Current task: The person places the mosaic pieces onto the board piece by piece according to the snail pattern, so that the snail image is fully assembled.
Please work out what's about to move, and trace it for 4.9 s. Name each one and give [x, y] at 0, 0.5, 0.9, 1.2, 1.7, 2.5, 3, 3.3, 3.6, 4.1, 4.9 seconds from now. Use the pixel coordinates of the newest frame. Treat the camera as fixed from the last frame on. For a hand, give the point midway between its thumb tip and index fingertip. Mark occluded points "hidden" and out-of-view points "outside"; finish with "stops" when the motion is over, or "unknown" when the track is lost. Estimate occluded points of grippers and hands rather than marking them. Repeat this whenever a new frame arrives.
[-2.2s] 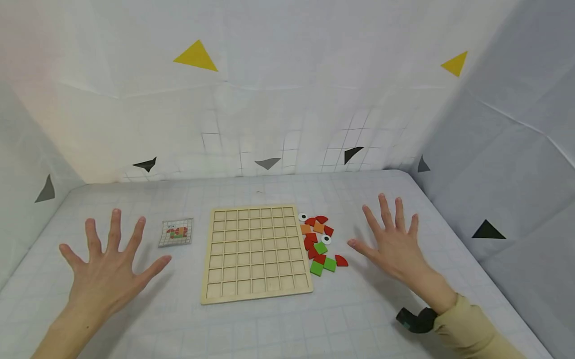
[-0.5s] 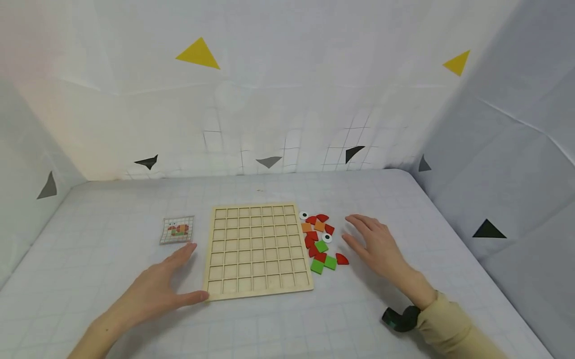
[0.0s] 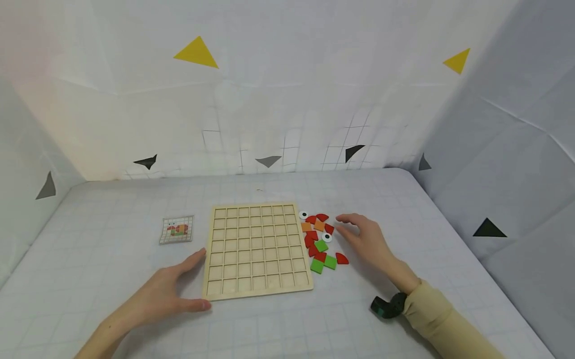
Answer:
red quarter-circle tile: [323, 217] [323, 217] [323, 217] [324, 218] [325, 217] [325, 217] [326, 216] [324, 214] [318, 213] [300, 214] [281, 226]
right hand: [343, 224] [335, 216] [329, 217] [330, 218] [331, 217] [331, 218] [331, 216] [330, 215] [323, 214] [307, 214] [286, 225]

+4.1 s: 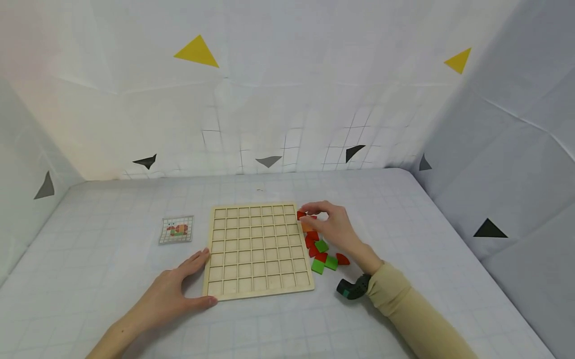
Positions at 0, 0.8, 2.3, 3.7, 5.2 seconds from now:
red quarter-circle tile: [301, 214] [282, 226] stops
right hand: [307, 215] [286, 226] [285, 229] [329, 223] [339, 229]

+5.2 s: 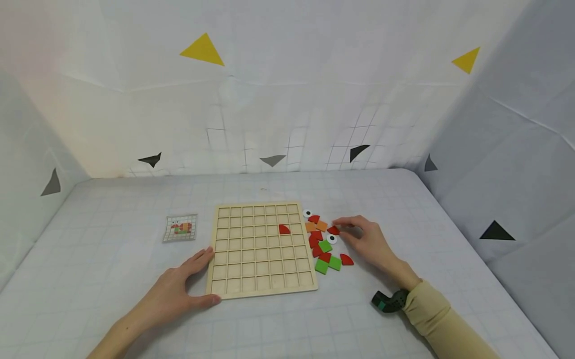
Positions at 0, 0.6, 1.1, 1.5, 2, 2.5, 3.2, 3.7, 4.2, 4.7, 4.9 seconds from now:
red quarter-circle tile: [333, 230] [334, 230] [335, 229] [331, 229] [317, 229] [299, 228] [288, 237] stops
right hand: [343, 230] [342, 229] [341, 228] [337, 227] [323, 227] [305, 227] [294, 235] [292, 240] [292, 238] [295, 234] [295, 234]

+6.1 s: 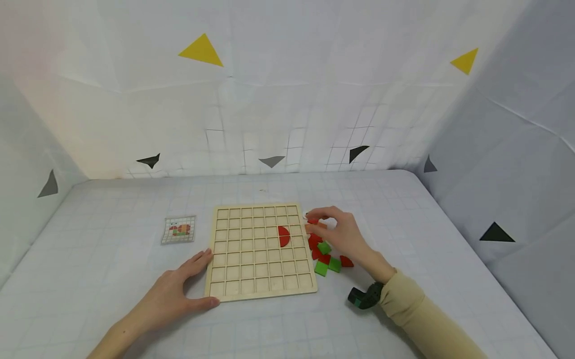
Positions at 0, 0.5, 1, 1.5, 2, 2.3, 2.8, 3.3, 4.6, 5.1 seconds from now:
orange square tile: hidden [321, 228] [322, 227] [322, 227] [322, 225] [322, 224] [323, 221] [311, 225] [276, 229] [271, 231]
right hand: [313, 223] [331, 222] [331, 226] [332, 225] [332, 224] [332, 224] [332, 221] [321, 224] [284, 228] [279, 230]

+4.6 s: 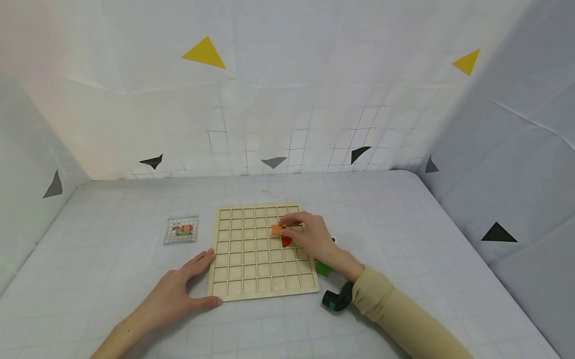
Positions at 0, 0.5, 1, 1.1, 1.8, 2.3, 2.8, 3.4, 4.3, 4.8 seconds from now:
right hand: [286, 228] [281, 230] [282, 229] [282, 229] [282, 230] [297, 223] [326, 224] [323, 227] stops

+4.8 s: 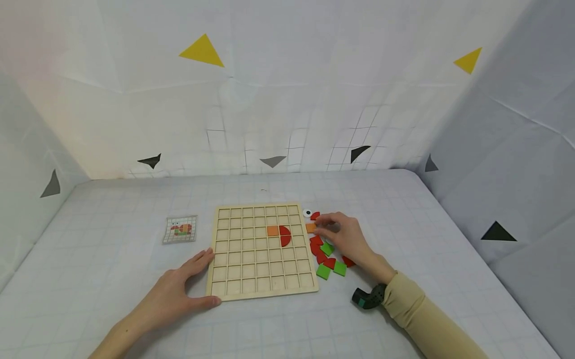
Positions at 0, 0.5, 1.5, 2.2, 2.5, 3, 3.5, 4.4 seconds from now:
orange square tile: [311, 228] [309, 229] [281, 235] [274, 241] stops
right hand: [321, 228] [320, 228] [291, 235] [283, 240] [283, 241] [283, 241] [283, 241] [325, 217]

